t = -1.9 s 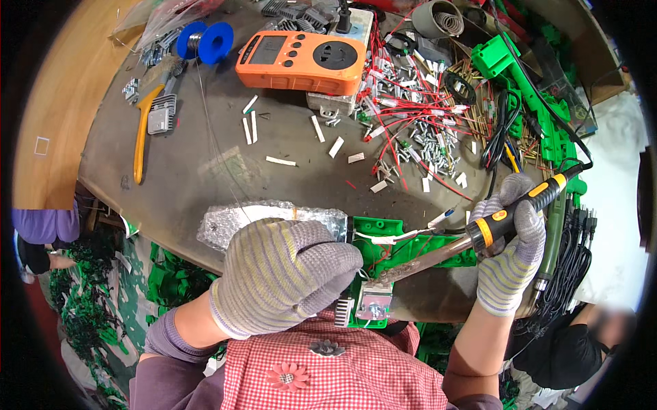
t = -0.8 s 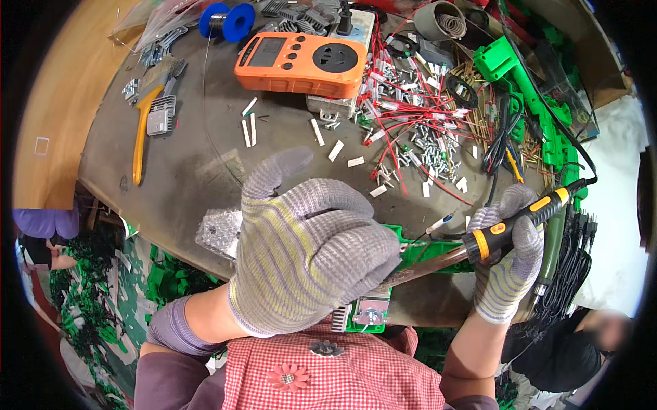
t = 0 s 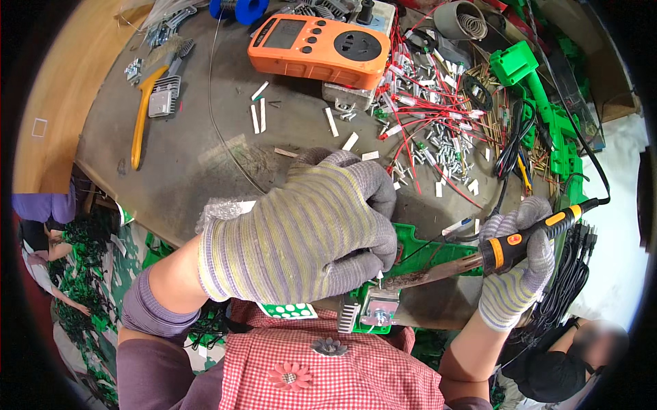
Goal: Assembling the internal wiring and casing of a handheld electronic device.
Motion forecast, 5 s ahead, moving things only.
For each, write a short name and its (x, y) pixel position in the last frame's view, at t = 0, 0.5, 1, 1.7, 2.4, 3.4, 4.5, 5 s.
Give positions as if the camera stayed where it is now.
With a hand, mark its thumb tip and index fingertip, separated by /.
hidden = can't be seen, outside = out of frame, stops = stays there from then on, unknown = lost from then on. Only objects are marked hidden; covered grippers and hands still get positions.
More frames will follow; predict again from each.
black and orange soldering iron: (511, 246) (516, 255) (536, 285) (508, 306) (506, 314) (505, 311) (501, 306) (501, 305)
thin solder wire: (236, 164) (242, 170) (237, 166) (238, 165) hidden (235, 167) (232, 184) (233, 182)
right hand: (541, 232)/(525, 202) (544, 244)/(534, 223) (562, 285)/(550, 266) (537, 304)/(520, 294) (531, 316)/(522, 296) (529, 312)/(515, 303) (528, 309)/(517, 292) (526, 309)/(515, 293)

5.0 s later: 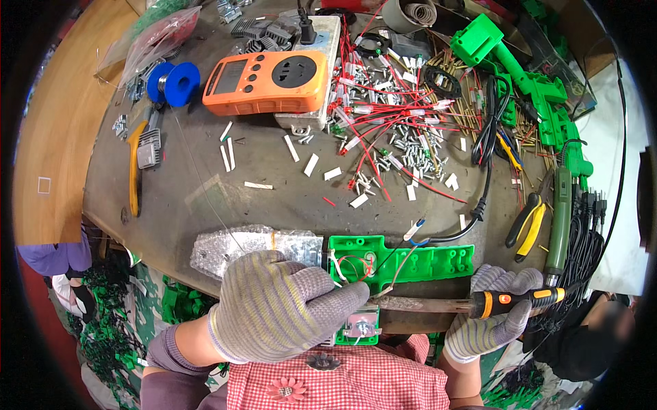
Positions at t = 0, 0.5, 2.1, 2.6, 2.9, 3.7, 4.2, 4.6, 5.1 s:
black and orange soldering iron: (500, 302) (499, 304) (501, 321) (527, 294) (545, 280) (453, 55) stops
thin solder wire: (218, 218) (227, 195) (228, 189) stops
green device housing with bubble-wrapped metal plate: (359, 260) (359, 260) (377, 251) (375, 246) (379, 248) (371, 252) stops
left hand: (338, 316)/(363, 291) (423, 253)/(434, 214) (372, 279)/(413, 249) (372, 276)/(412, 251) (369, 286)/(405, 249) (371, 285)/(400, 262) (364, 295)/(398, 267) (367, 297)/(398, 271) (365, 297)/(395, 276)
right hand: (528, 303)/(517, 285) (527, 306)/(515, 287) (530, 326)/(522, 302) (559, 287)/(540, 279) (580, 270)/(563, 261) (506, 154)/(499, 146) (386, 290)/(379, 199) (392, 288)/(371, 203) (394, 288)/(366, 217)

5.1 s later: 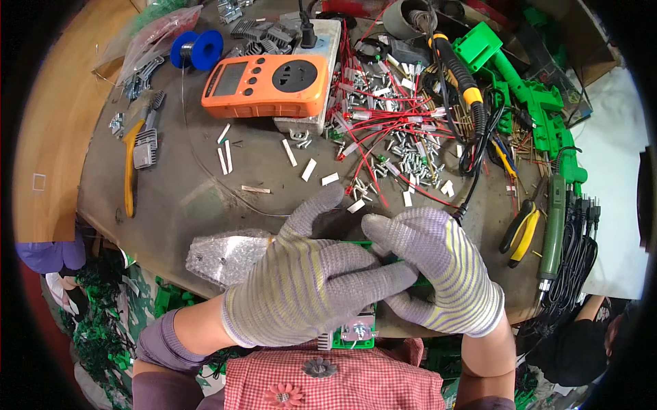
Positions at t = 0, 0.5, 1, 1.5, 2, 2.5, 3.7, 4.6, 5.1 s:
green device housing with bubble-wrapped metal plate: (364, 254) (352, 261) (351, 262) (354, 263) (361, 260) (366, 262) (365, 267) (378, 262) (369, 261)
bundled black power cord: (479, 138) (480, 139) (480, 139) (480, 139) (480, 139) (480, 139) (480, 139) (501, 187) (507, 189)
left hand: (362, 300)/(392, 280) (347, 335)/(370, 338) (346, 337)/(366, 341) (356, 333)/(327, 338) (340, 300)/(348, 270) (349, 307)/(336, 296) (346, 235)/(357, 222) (369, 296)/(382, 270) (358, 293)/(375, 270)
right hand: (392, 291)/(366, 221) (384, 298)/(374, 278) (379, 293)/(380, 281) (387, 307)/(390, 291) (361, 338)/(351, 322) (357, 343)/(343, 334) (494, 242)/(490, 217) (463, 275)/(468, 264) (425, 291)/(417, 274)

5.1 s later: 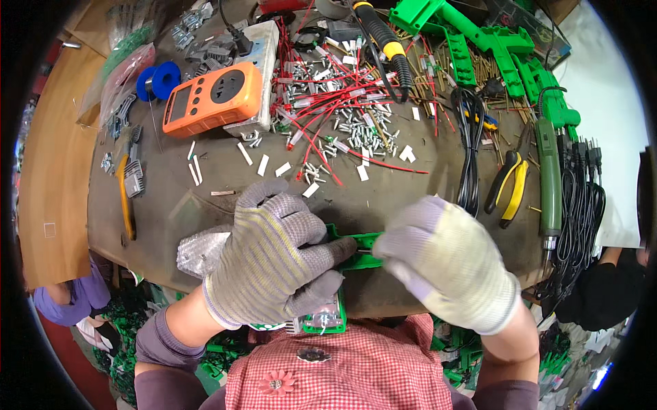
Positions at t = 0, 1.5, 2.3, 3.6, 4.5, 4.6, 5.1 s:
green device housing with bubble-wrapped metal plate: (331, 244) (315, 248) stops
metal switch with ribbed trigger: (322, 314) (308, 317) (331, 309) (331, 297) (327, 306) (330, 304) (334, 306)
left hand: (329, 277)/(343, 252) (314, 334)/(302, 304) (312, 337)/(316, 328) (290, 343)/(298, 317) (317, 340)/(304, 312) (315, 339)/(313, 313) (320, 332)/(332, 307)
right hand: (398, 268)/(386, 251) (339, 309)/(305, 274) (346, 317)/(332, 298) (338, 319)/(338, 310) (342, 318)/(318, 269) (345, 319)/(320, 275) (345, 318)/(316, 276)

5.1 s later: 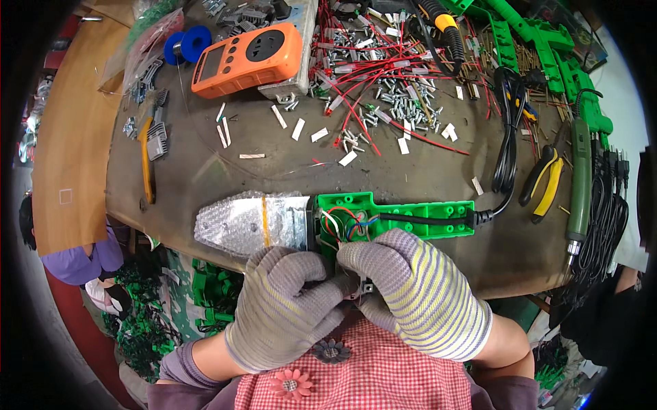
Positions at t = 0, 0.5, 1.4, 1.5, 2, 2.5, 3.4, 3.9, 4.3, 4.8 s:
green device housing with bubble-wrapped metal plate: (346, 216) (339, 219) (339, 224) (343, 225) (342, 220) (340, 223) (313, 220) (346, 221) stops
metal switch with ribbed trigger: (357, 285) (356, 294) (352, 303) (356, 303) (358, 299) (357, 302) (355, 289) (354, 281) (346, 283) (344, 273)
left hand: (339, 312)/(355, 286) (335, 320)/(345, 285) (328, 313)/(342, 301) (333, 312)/(342, 300) (337, 310)/(346, 298) (334, 314)/(344, 301) (337, 313)/(345, 291) (335, 303)/(344, 274) (322, 313)/(327, 289) (314, 332)/(321, 307)
right hand: (366, 299)/(342, 251) (359, 255)/(340, 238) (357, 272)/(339, 261) (370, 259)/(357, 244) (352, 244)/(371, 223) (360, 265)/(348, 245) (298, 249)/(289, 217) (368, 190)/(313, 172) (349, 313)/(360, 275) (369, 308)/(357, 287)

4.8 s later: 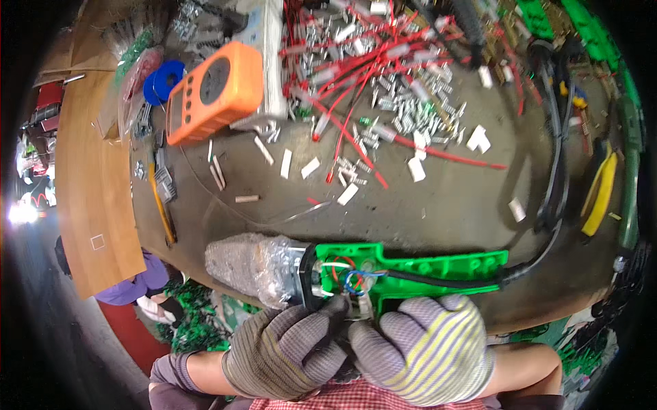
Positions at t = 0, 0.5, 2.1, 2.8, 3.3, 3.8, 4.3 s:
green device housing with bubble-wrapped metal plate: (350, 270) (344, 264) (366, 262) (363, 260) (379, 271) (358, 261) (363, 257)
metal switch with ribbed trigger: (357, 311) (355, 315) (373, 319) (372, 320) (382, 318) (369, 324) (374, 321)
bundled black power cord: (554, 138) (554, 138) (554, 138) (554, 138) (554, 138) (554, 138) (541, 134)
green plastic casing cover: outside outside (430, 318) outside (322, 249) hidden (501, 338)
left hand: (333, 360)/(337, 340) (341, 338)/(348, 318) (360, 336)/(363, 315) (351, 337)/(353, 320) (346, 322)/(374, 306) (351, 336)/(357, 327) (359, 325)/(361, 325)
right hand: (377, 350)/(361, 336) (558, 28)/(555, 5) (385, 339)/(386, 244) (463, 330)/(494, 290) (353, 258)/(326, 191) (584, 317)/(574, 271) (522, 270)/(519, 254)

